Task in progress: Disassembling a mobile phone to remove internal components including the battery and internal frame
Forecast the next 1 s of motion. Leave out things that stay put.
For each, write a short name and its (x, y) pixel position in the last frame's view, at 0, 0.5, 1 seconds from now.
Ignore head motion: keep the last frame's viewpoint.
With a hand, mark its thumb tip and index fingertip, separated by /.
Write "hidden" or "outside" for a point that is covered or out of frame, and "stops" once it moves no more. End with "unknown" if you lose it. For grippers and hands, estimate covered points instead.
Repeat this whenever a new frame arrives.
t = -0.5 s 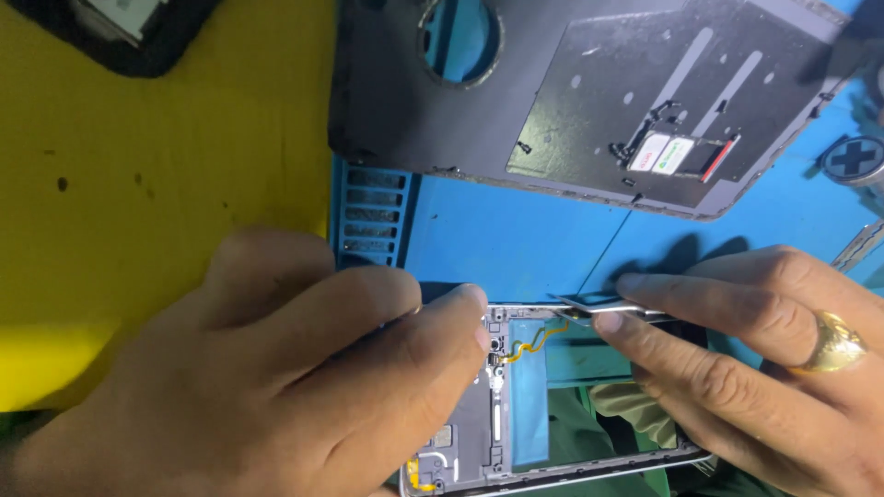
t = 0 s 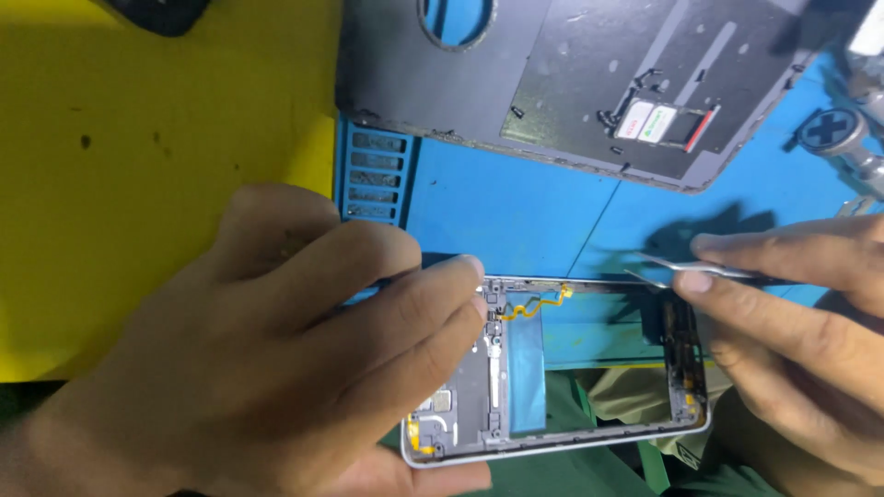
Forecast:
metal tweezers: (707, 271) (620, 308) (603, 298)
left hand: (504, 475)/(447, 317) (482, 422)/(471, 323) (480, 447)/(452, 326)
right hand: (715, 327)/(683, 271) (649, 340)/(627, 308) (636, 335)/(608, 294)

